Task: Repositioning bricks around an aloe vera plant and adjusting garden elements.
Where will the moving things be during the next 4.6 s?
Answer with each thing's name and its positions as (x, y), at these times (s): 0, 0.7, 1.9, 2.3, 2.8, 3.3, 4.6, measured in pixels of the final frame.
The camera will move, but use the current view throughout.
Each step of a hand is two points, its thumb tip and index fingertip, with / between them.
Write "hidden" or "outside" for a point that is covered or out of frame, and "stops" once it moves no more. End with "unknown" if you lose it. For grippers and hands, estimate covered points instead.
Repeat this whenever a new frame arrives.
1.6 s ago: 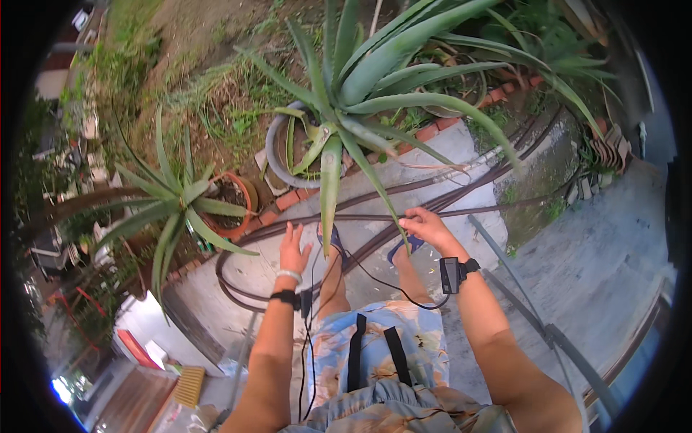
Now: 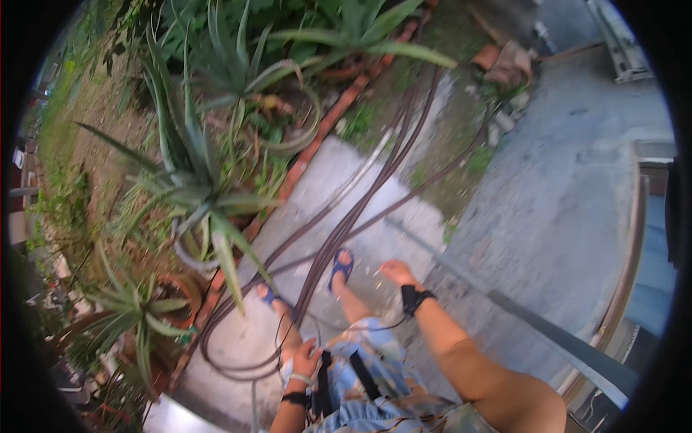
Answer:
left hand: (320, 351)/(313, 341) (330, 345)/(323, 334) (275, 365)/(270, 357) (305, 347)/(298, 338) (384, 296)/(378, 276) (399, 180)/(391, 174) (506, 81)/(500, 80)
right hand: (379, 268)/(381, 268) (395, 261)/(395, 262) (360, 283)/(362, 282) (408, 256)/(409, 255) (447, 211)/(446, 216) (469, 193)/(467, 203) (542, 137)/(539, 140)

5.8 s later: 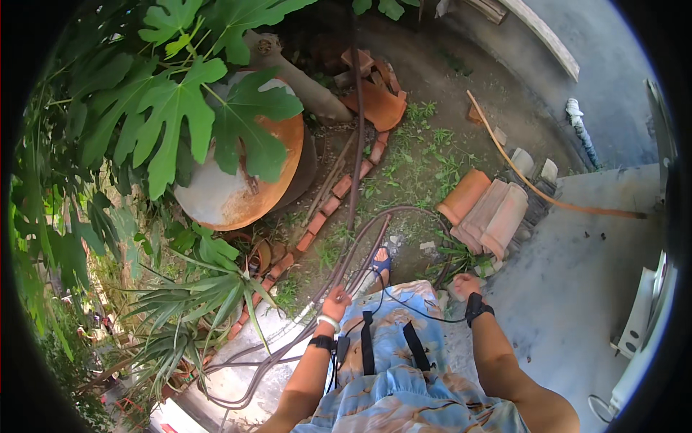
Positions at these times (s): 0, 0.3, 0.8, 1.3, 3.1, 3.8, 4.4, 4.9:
left hand: (349, 298)/(343, 287) (335, 330)/(332, 324) (382, 325)/(376, 322) (369, 328)/(366, 327) (356, 315)/(357, 314) (350, 315)/(353, 316) (345, 317)/(349, 317) (340, 320)/(346, 323)
right hand: (457, 280)/(458, 278) (462, 282)/(460, 283) (462, 236)/(463, 237) (456, 223)/(458, 224) (478, 224)/(479, 225) (480, 233)/(481, 234) (479, 237)/(480, 239) (478, 247)/(477, 251)

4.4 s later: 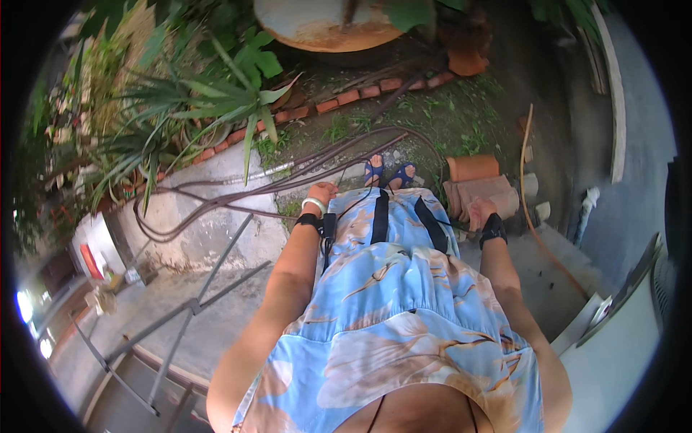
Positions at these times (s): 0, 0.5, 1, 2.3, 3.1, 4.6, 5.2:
left hand: (333, 184)/(335, 187) (324, 186)/(327, 192) (319, 175)/(323, 184) (336, 182)/(331, 170) (326, 194)/(324, 189) (321, 180)/(323, 177) (319, 185)/(322, 182)
right hand: (477, 196)/(475, 198) (468, 204)/(465, 207) (464, 204)/(465, 205) (468, 180)/(468, 187) (467, 166)/(468, 173) (466, 206)/(465, 200) (470, 203)/(469, 208)

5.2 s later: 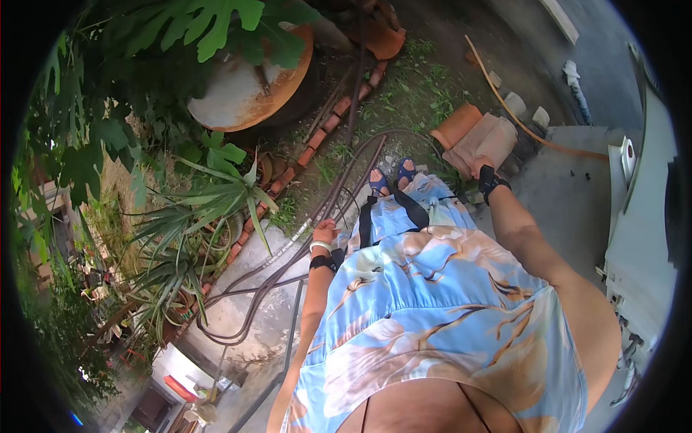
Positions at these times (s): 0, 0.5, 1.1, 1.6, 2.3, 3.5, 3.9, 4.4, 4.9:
left hand: (332, 223)/(333, 220) (326, 216)/(326, 212) (319, 219)/(320, 216) (326, 181)/(327, 179) (326, 16)/(310, 11) (301, 26)/(279, 16) (301, 27)/(281, 15) (300, 25)/(278, 15) (301, 22)/(273, 20)
right hand: (467, 158)/(469, 162) (471, 169)/(472, 174) (451, 165)/(452, 157) (461, 122)/(461, 125) (454, 92)/(455, 95) (418, 52)/(415, 52) (385, 30)/(384, 29) (345, 17)/(343, 17) (332, 8)/(333, 7)

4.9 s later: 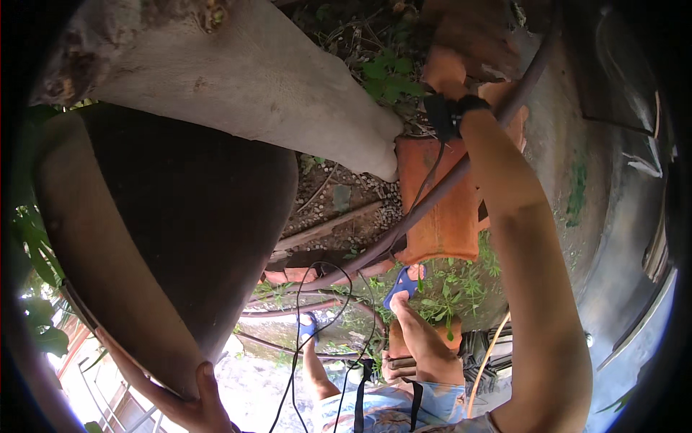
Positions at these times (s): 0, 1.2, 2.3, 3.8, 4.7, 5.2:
reddish-brown broken brick: hidden (465, 66) (378, 414) outside (147, 396) (133, 369)
left hand: (198, 363)/(107, 337) (205, 359)/(118, 335) (220, 367)/(113, 358) outside/(186, 431) (153, 398)/(153, 397) (138, 373)/(138, 372)
right hand: (432, 60)/(435, 60) (474, 61)/(492, 36) (390, 418)/(424, 415) outside (158, 404)/(136, 390) (141, 376)/(122, 363)

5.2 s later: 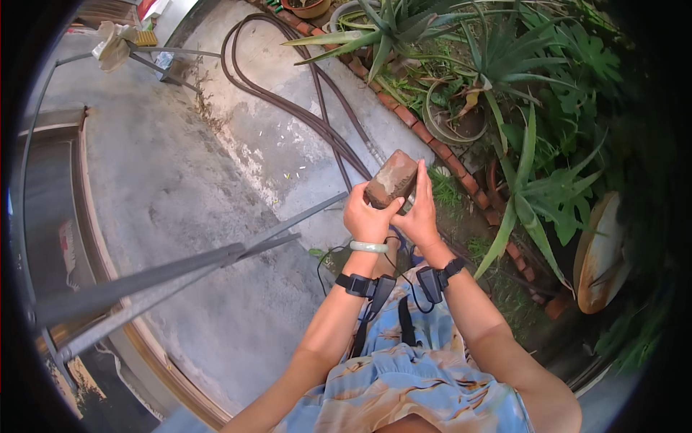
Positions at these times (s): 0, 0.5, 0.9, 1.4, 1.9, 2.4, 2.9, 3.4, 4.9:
reddish-brown broken brick: (391, 180) (367, 132) (380, 97) (391, 73) (395, 69) (395, 68) (393, 64) (403, 68) (395, 58)
left hand: (399, 198)/(372, 188) (376, 144)/(356, 141) (387, 109)/(372, 107) (398, 84)/(385, 82) (397, 77)/(387, 75) (336, 55)/(335, 55) (349, 44)/(349, 46) stops
right hand: (389, 207)/(425, 158) (367, 146)/(385, 112) (383, 107)/(388, 80) (396, 88)/(399, 60) (397, 81)/(402, 61) (394, 82)/(402, 60) (391, 76)/(403, 54) (399, 72)/(417, 52) (394, 65)/(403, 51)

